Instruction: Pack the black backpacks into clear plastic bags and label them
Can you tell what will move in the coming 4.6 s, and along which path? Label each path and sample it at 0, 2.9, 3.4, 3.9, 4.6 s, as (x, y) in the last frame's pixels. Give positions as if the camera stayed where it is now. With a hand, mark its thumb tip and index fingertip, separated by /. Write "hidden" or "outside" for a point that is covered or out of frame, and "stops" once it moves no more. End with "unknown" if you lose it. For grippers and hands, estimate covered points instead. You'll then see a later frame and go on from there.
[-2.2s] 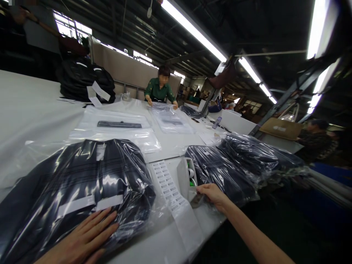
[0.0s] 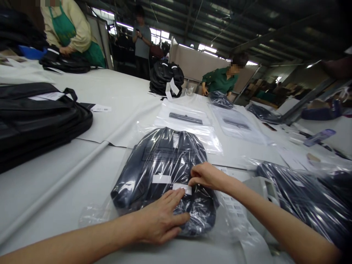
black backpack in clear plastic bag: (165, 180) hidden (170, 184) (168, 187) (163, 186)
right hand: (188, 189)/(193, 186) (304, 261)/(293, 263) unknown

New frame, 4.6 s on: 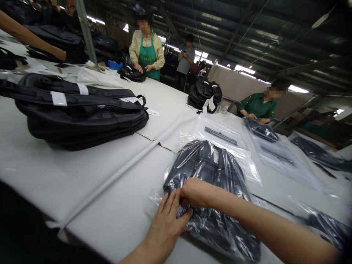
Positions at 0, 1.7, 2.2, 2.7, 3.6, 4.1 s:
black backpack in clear plastic bag: (212, 194) (216, 192) (211, 228) (193, 219) (195, 189) (201, 180)
left hand: (188, 226)/(192, 210) (201, 178)/(197, 169) (290, 183)/(270, 169) (186, 184)/(177, 165) (185, 139)/(176, 140) (183, 142)/(179, 151)
right hand: (182, 202)/(185, 201) (248, 201)/(246, 198) (249, 200)/(225, 195) unknown

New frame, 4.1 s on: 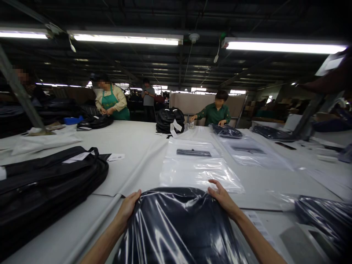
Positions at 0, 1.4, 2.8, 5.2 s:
black backpack in clear plastic bag: (176, 231) (187, 241) (193, 229) (186, 219)
left hand: (143, 189)/(144, 201) (155, 193)/(155, 197) (187, 197)/(186, 191) (191, 180)/(188, 186)
right hand: (209, 189)/(206, 186) (216, 202)/(212, 202) (215, 202)/(216, 190) (219, 214)/(220, 223)

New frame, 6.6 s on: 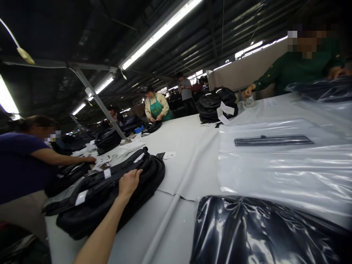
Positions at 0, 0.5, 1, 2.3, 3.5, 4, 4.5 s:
black backpack in clear plastic bag: (264, 236) (264, 236) outside (282, 252) hidden hidden hidden
unwrapped black backpack with tags: (107, 192) (112, 192) (152, 173) stops
left hand: (140, 171)/(138, 178) (97, 176)/(95, 188) (186, 179)/(185, 176) (237, 207)/(242, 202) unknown

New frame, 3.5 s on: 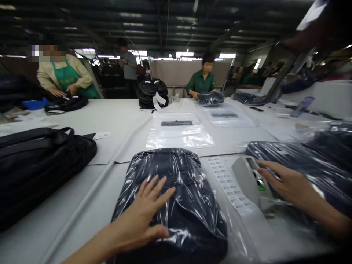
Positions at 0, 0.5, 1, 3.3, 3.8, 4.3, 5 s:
black backpack in clear plastic bag: (168, 202) (176, 205) (176, 205) (169, 167) (171, 151) (160, 143) (165, 158)
left hand: (170, 233)/(174, 190) (181, 262)/(193, 239) (184, 252)/(201, 246) (149, 152)/(150, 157) unknown
right hand: (260, 171)/(256, 163) (329, 204)/(318, 198) (294, 197)/(286, 192) unknown

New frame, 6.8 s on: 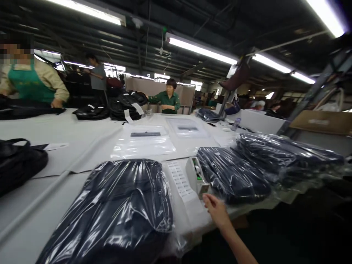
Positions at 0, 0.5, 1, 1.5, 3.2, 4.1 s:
white sheet of sticker labels: (181, 181) (181, 181) (182, 185) (184, 187) (182, 191) hidden
right hand: (202, 198)/(200, 196) (204, 179)/(203, 183) (194, 198)/(195, 204) (196, 198)/(198, 193) (193, 196)/(192, 193) unknown

